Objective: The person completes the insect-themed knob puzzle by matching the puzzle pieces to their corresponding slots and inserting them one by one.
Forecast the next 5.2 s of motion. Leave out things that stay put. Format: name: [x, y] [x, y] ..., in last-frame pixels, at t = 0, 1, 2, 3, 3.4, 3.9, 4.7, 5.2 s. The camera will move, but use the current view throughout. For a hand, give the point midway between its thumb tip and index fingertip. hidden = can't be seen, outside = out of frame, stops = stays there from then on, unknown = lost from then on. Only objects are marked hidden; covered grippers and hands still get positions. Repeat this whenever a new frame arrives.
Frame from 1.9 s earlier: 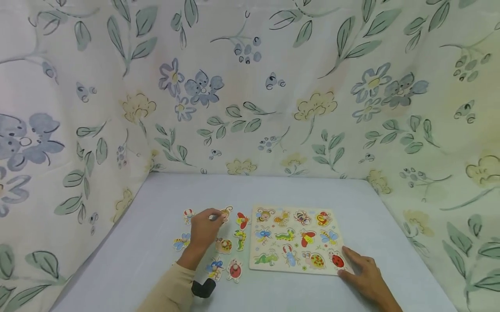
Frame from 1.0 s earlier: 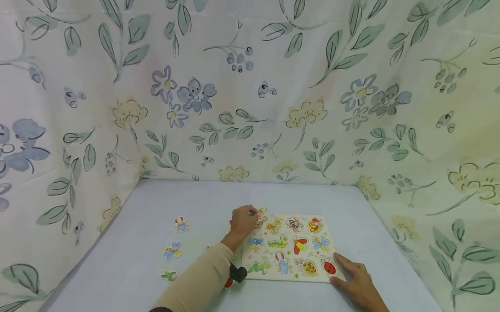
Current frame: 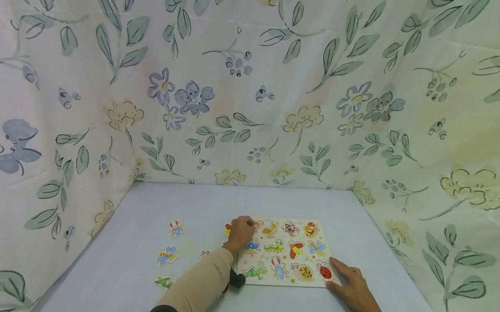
blue-winged yellow insect puzzle piece: [166, 256] [166, 256] hidden [168, 250] [169, 250] [173, 241] [226, 221] [275, 223]
left hand: [254, 227] [250, 221] [181, 231] [167, 252] [168, 251] [172, 243] [226, 222] [276, 223]

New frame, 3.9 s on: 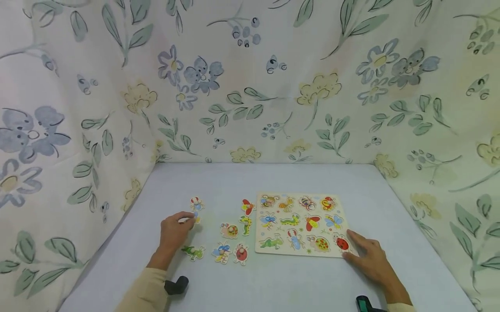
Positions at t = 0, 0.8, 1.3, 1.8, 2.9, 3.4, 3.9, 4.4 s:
blue-winged yellow insect puzzle piece: [194, 218] [241, 198] [290, 200] [315, 205] [335, 221] stops
left hand: [193, 220] [241, 199] [291, 200] [315, 207] [335, 224] stops

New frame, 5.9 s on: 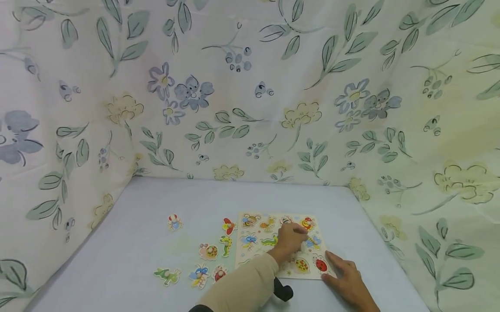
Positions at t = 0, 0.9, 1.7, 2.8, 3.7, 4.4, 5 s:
red-winged firefly puzzle piece: [228, 226] [228, 226] [228, 226] [231, 226] [220, 222] [229, 221] [265, 223]
left hand: [308, 236] [254, 223] [214, 225] [229, 225] [217, 225] [228, 223] [262, 224]

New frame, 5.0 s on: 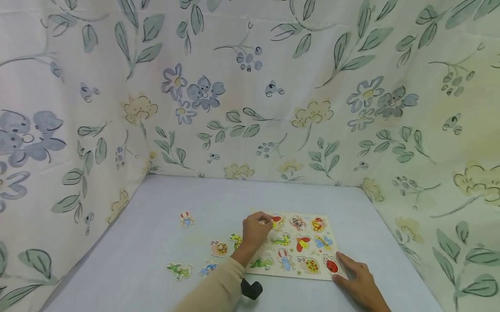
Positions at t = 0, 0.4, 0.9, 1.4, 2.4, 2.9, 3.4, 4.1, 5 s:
red-winged firefly puzzle piece: [275, 222] [291, 228] [303, 241] stops
left hand: [273, 223] [290, 229] [301, 241] [302, 244] [305, 243] [304, 244] [304, 245] [301, 239] [239, 233]

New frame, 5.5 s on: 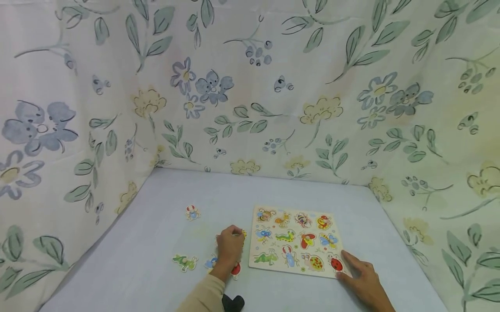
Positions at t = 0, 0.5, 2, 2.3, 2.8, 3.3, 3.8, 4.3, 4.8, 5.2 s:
green caterpillar puzzle piece: [242, 235] [242, 235] [240, 226] [241, 226] [251, 217] [271, 220] [284, 228] [288, 235] stops
left hand: [242, 236] [242, 237] [237, 226] [238, 225] [249, 217] [271, 220] [284, 226] [287, 234] stops

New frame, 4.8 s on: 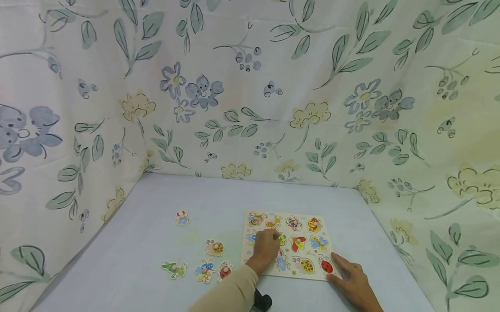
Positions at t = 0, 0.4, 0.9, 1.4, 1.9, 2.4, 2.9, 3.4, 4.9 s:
blue big-eyed mosquito puzzle piece: [205, 271] [205, 271] [205, 271] [205, 271] [205, 271] [205, 271] [205, 271] [205, 271] [214, 249]
left hand: [279, 239] [280, 239] [279, 240] [272, 231] [221, 230] [193, 239] [182, 241] [185, 245] [213, 253]

